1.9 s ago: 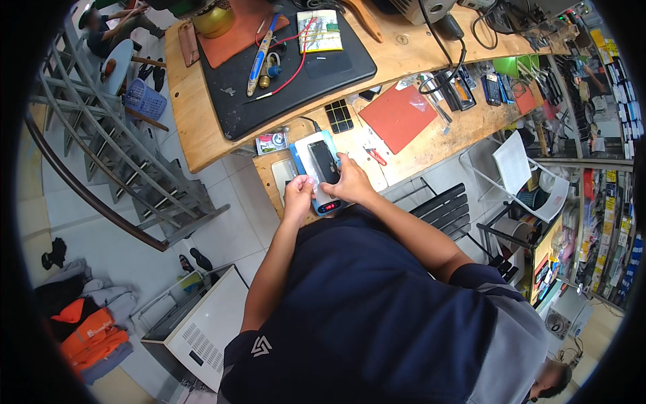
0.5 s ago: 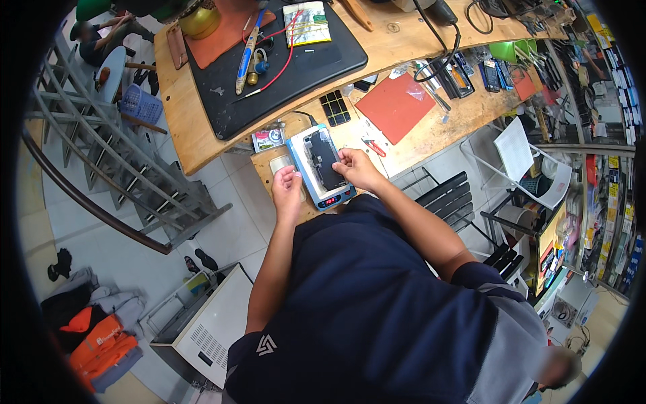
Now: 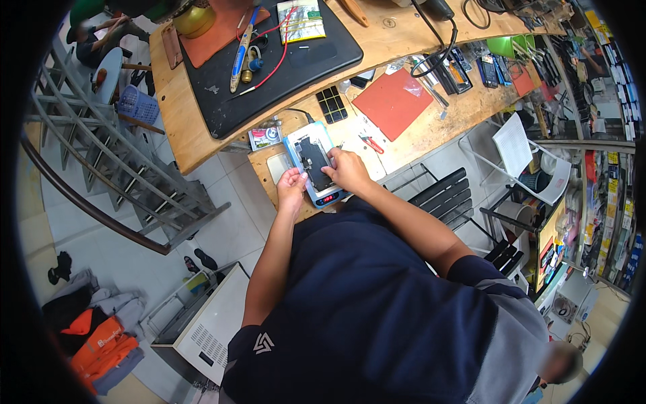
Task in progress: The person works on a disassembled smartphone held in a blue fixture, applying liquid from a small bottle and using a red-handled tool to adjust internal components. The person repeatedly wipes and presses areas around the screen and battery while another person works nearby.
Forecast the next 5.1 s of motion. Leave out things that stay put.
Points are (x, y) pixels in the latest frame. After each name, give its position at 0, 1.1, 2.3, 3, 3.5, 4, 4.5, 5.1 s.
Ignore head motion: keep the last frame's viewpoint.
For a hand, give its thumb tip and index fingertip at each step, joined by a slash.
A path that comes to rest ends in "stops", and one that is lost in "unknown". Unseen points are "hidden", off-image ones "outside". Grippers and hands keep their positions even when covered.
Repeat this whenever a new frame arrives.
red-handled cutters: (371, 143) (371, 143) (371, 143) (371, 143) (371, 143) (386, 153) (401, 168) (400, 170)
small black adhesive sheet: hidden hidden (291, 175) (290, 168) (276, 178) (282, 184) stops
left hand: (304, 173)/(300, 169) (299, 168)/(288, 162) (268, 244)/(268, 244) (289, 175)/(283, 164) (279, 182)/(273, 172) (287, 188)/(274, 187) (282, 190)/(278, 177) (281, 185)/(276, 179)
right hand: (323, 168)/(331, 164) (357, 179)/(360, 176) (359, 156)/(360, 146) (363, 262)/(368, 257) (363, 164)/(363, 159) (386, 163)/(384, 157) (397, 174)/(394, 171) (396, 175)/(392, 171)

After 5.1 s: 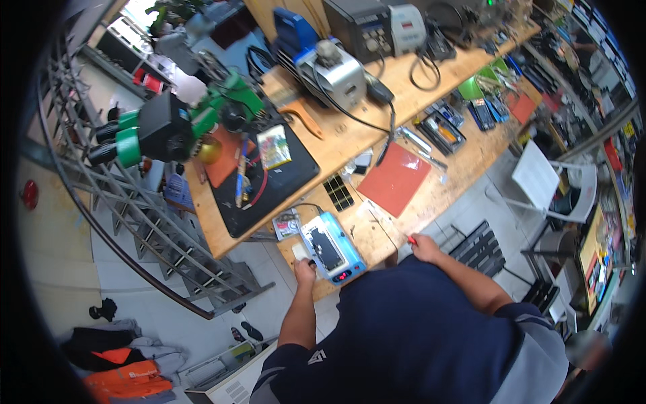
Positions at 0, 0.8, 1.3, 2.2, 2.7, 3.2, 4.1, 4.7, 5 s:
red-handled cutters: (411, 240) (399, 217) hidden hidden hidden hidden hidden hidden hidden
small black adhesive sheet: (312, 263) (358, 224) (379, 219) (352, 216) (356, 212) (359, 213) (339, 207) (355, 213) (356, 223)
left hand: (312, 266)/(308, 261) (347, 218)/(346, 210) (368, 210)/(367, 206) (349, 216)/(342, 205) (349, 211)/(342, 205) (352, 212)/(345, 207) (335, 211)/(326, 202) (350, 216)/(343, 208) (352, 226)/(348, 216)
right hand: (413, 245)/(409, 242) (367, 226)/(362, 227) (402, 220)/(386, 225) (378, 210)/(366, 205) (382, 213)/(369, 213) (377, 215)/(369, 213) (371, 215)/(360, 199) (372, 215)/(363, 213) (369, 219)/(361, 221)

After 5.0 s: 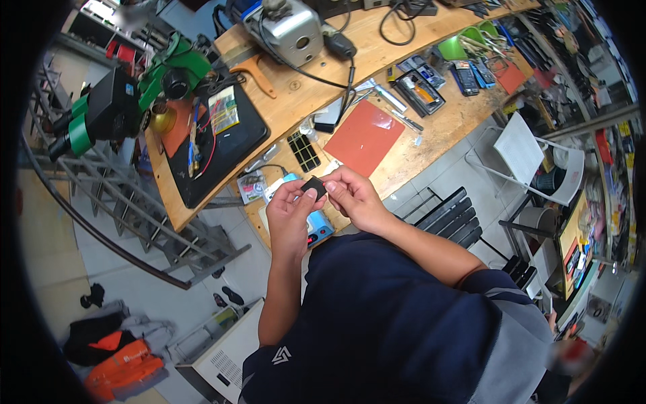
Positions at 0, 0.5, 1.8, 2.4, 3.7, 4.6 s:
red-handled cutters: hidden (344, 188) (324, 194) (324, 194) (324, 194) (360, 184)
small black adhesive sheet: (314, 189) (275, 247) (298, 242) (297, 242) hidden (335, 211)
left hand: (310, 192)/(306, 180) (270, 246)/(270, 245) (295, 245)/(294, 239) (296, 249)/(294, 240) (292, 244)/(291, 231) (291, 241)/(289, 235)
right hand: (327, 185)/(320, 187) (348, 190)/(347, 179) (302, 241)/(305, 240) (302, 240)/(302, 237) (296, 237)/(291, 230) (361, 189)/(360, 181)

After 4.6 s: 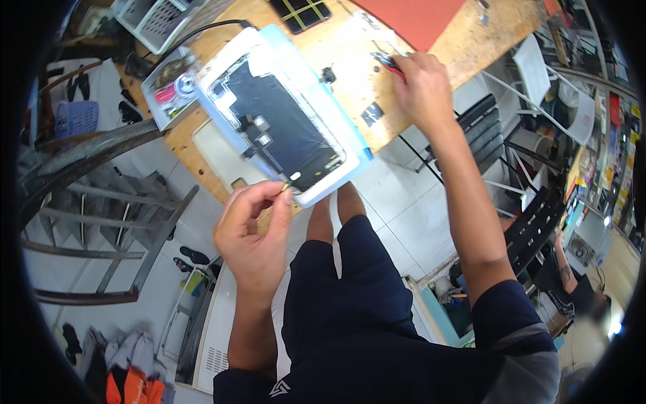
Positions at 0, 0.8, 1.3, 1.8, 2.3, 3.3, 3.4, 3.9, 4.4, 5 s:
red-handled cutters: (393, 67) (324, 223) (338, 215) (318, 272) (333, 228) (327, 217) (326, 218) stops
tiny black tape piece: (286, 187) (290, 183) (293, 181) (299, 271) (294, 242) (284, 184) stops
left hand: (282, 195)/(276, 183) (281, 194)/(270, 180) (287, 191)/(285, 177) (289, 277)/(292, 269) (240, 204)/(235, 191) (278, 194)/(274, 184) (277, 196)/(273, 187) (276, 199)/(266, 187) (278, 196)/(272, 184) (271, 195)/(271, 181)
right hand: (398, 76)/(396, 61) (333, 217)/(308, 211) (344, 204)/(320, 209) (327, 282)/(320, 274) (341, 234)/(329, 226) (328, 207)/(310, 212) (327, 209)/(309, 213) stops

